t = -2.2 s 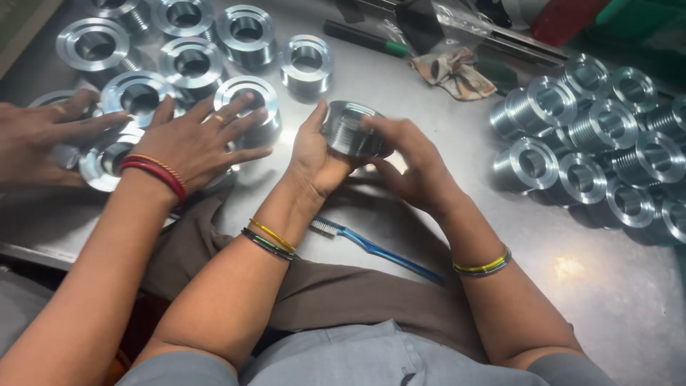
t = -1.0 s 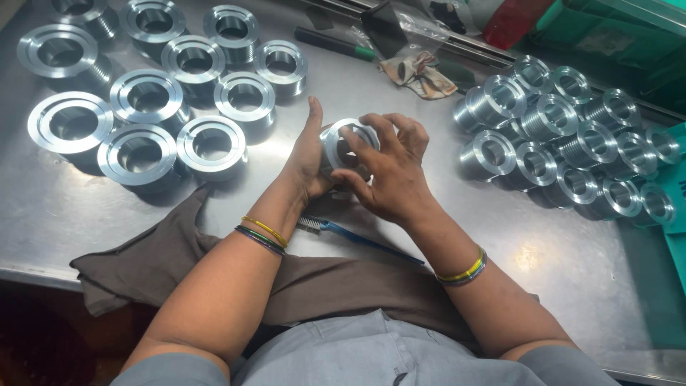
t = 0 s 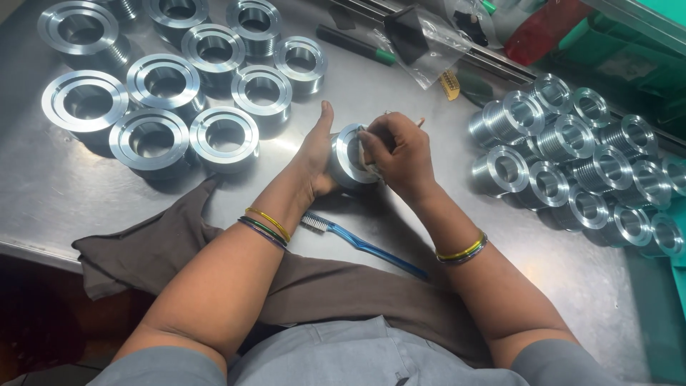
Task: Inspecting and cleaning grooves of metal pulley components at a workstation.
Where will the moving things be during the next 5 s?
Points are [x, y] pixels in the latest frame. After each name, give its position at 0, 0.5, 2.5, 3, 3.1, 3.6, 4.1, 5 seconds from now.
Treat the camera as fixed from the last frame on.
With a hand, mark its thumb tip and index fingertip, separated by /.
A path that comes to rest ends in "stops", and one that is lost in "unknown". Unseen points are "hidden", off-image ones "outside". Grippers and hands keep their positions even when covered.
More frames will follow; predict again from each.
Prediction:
grooved steel pulley: [355, 157] [351, 156] [632, 198] outside outside hidden hidden hidden
grooved steel pulley: [262, 99] [262, 99] hidden [377, 108] [379, 106] [392, 92] [399, 86] [412, 97]
white and orange rag: [371, 152] hidden [432, 89] stops
left hand: [322, 102]/[374, 134] [328, 101]/[378, 139] [325, 115]/[282, 77] [346, 133]/[327, 137] [346, 132]/[330, 130] [366, 144]/[358, 124] [366, 149]/[361, 125] [363, 157]/[365, 127]
right hand: [365, 133]/[373, 128] [365, 160]/[347, 147] [620, 217]/[630, 212] [676, 216]/outside outside [396, 109]/[351, 135] [368, 135]/[372, 105] [390, 121]/[371, 107]

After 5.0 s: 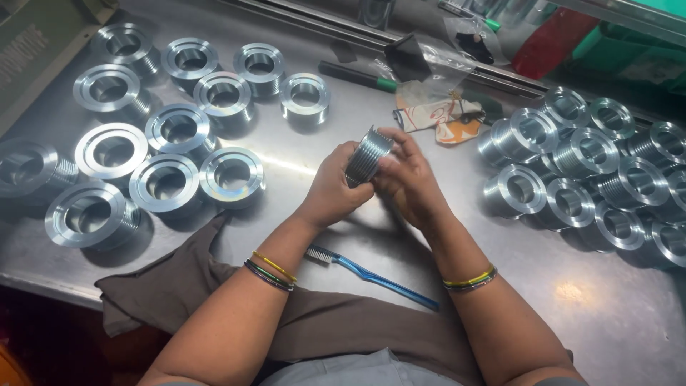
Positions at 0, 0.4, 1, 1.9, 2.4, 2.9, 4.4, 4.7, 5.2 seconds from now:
grooved steel pulley: [368, 158] [367, 156] [368, 158] [358, 151] [365, 157] [357, 164] [679, 304] stops
grooved steel pulley: hidden hidden hidden hidden hidden hidden [322, 148] [337, 137] [371, 161]
left hand: [370, 185]/[371, 156] [370, 183]/[367, 155] [371, 183]/[368, 153] [321, 132]/[346, 138] [336, 138]/[351, 147] [332, 141]/[363, 139] [351, 166]/[335, 142] [357, 152]/[345, 145] [371, 190]/[373, 162]
right hand: [392, 151]/[375, 137] [382, 158]/[378, 133] [383, 159]/[374, 138] [390, 158]/[376, 162] [366, 182]/[374, 139] [367, 181]/[367, 152] [404, 154]/[402, 142] [376, 166]/[369, 163] [401, 143]/[362, 169]

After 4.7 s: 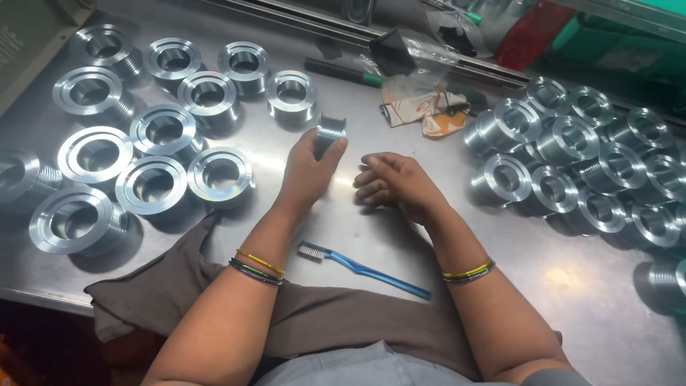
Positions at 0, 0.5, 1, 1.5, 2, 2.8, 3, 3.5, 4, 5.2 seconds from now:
grooved steel pulley: [330, 136] [367, 159] [379, 156] [380, 159] [384, 160] [368, 151] [371, 171] [372, 202] [539, 249] [658, 269]
grooved steel pulley: [220, 179] [220, 179] [220, 179] [220, 179] [220, 179] [220, 179] [220, 179] [220, 179] [220, 179] [369, 151]
left hand: [351, 151]/[339, 144] [367, 189]/[368, 160] [375, 189]/[374, 154] [373, 189]/[374, 154] [378, 188]/[380, 154] [316, 126]/[351, 142] [328, 125]/[365, 151] [334, 142]/[372, 180] [344, 174]/[310, 149] [376, 172]/[371, 148]
right hand: [371, 165]/[363, 162] [396, 141]/[357, 168] [410, 148]/[381, 139] [407, 136]/[374, 150] [409, 141]/[373, 154] [395, 160]/[374, 159] [395, 150]/[372, 159] [409, 207]/[384, 193] [537, 284]/[536, 265] [406, 127]/[353, 158]

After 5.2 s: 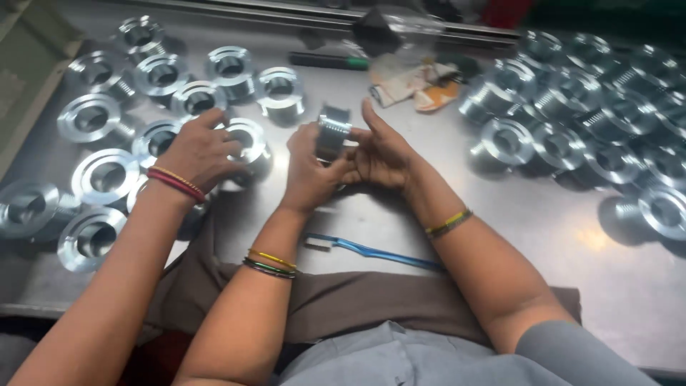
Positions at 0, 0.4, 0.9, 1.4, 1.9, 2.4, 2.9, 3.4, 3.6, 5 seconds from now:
grooved steel pulley: [333, 132] [327, 133] [326, 135] [327, 134] [320, 131] [315, 146] [466, 176] [592, 185] stops
grooved steel pulley: [245, 147] [245, 147] [245, 147] [245, 147] [245, 147] [245, 147] [245, 147] [295, 115] [309, 116] [321, 118]
left hand: [343, 152]/[334, 129] [335, 165]/[326, 129] [335, 167]/[325, 129] [336, 160]/[330, 127] [282, 124]/[306, 124] [269, 116]/[325, 108] [339, 131]/[307, 111] [295, 124]/[283, 126] [341, 136]/[330, 114] [348, 155]/[340, 120]
right hand: [363, 101]/[321, 141] [340, 135]/[332, 102] [342, 121]/[327, 117] [347, 107]/[323, 122] [355, 122]/[340, 129] [355, 164]/[333, 138] [448, 208]/[465, 187] [503, 141]/[515, 125] [373, 98]/[348, 124] [364, 112]/[344, 108]

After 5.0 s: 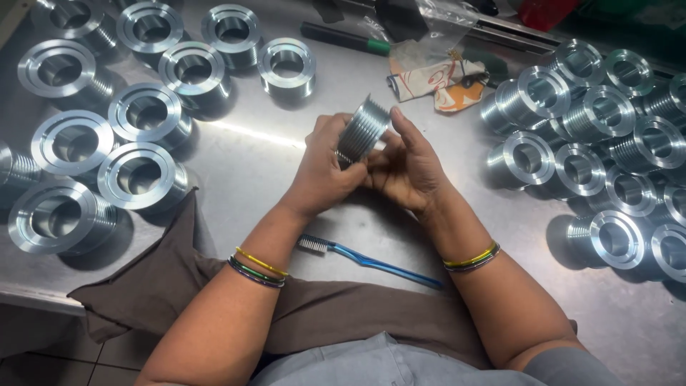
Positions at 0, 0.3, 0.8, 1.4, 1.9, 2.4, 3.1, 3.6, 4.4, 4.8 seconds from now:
grooved steel pulley: [362, 132] [348, 131] [342, 169] [560, 237] [565, 251] [550, 236] stops
grooved steel pulley: [287, 70] [287, 70] [287, 70] [287, 70] [304, 68] [307, 100] [338, 104] [336, 112] [346, 107] [346, 114]
white and orange rag: [437, 77] [437, 77] [437, 77] [437, 77] [437, 77] [434, 63] [332, 144] [425, 84] [339, 185] [382, 148]
left hand: [363, 164]/[361, 126] [342, 129]/[348, 119] [316, 99]/[334, 109] outside [294, 75]/[299, 60] [319, 136]/[301, 70] [340, 126]/[314, 57] [349, 148]/[321, 64] [342, 132]/[327, 72] [357, 150]/[332, 72]
right hand: [390, 122]/[366, 113] [390, 117]/[368, 119] [367, 179]/[360, 164] [528, 251]/[557, 239] [533, 218]/[561, 194] [424, 117]/[441, 82] [334, 127]/[336, 118] [462, 58]/[454, 65] [336, 132]/[341, 129] [398, 100]/[403, 100]

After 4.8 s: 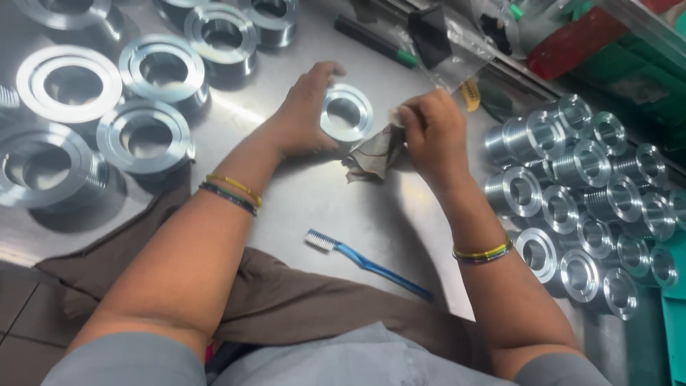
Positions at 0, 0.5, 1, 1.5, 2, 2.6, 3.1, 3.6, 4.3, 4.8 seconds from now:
grooved steel pulley: [344, 114] [342, 109] [341, 109] [343, 108] [342, 91] [358, 124] [361, 131] [348, 111] [347, 117] [351, 120]
white and orange rag: [375, 152] [358, 163] [361, 159] [458, 87] [451, 109] stops
blue toothbrush: [370, 266] [370, 266] [370, 266] [370, 266] [370, 266] [370, 266] [370, 266] [359, 221] [404, 130] [414, 121]
left hand: [350, 150]/[341, 69] [361, 137]/[337, 74] [354, 136]/[336, 80] [348, 136]/[348, 91] [363, 115]/[356, 101] [361, 154]/[364, 126] [364, 161]/[370, 134] [342, 144]/[345, 98] [343, 146]/[348, 101] [344, 146]/[347, 109]
right hand: [399, 108]/[404, 109] [364, 136]/[362, 133] [372, 144]/[357, 124] [512, 76]/[508, 61] [416, 118]/[398, 115] [393, 114]/[340, 139] [393, 122]/[356, 132] [363, 233]/[364, 222] [386, 116]/[384, 123] [389, 105]/[394, 114]

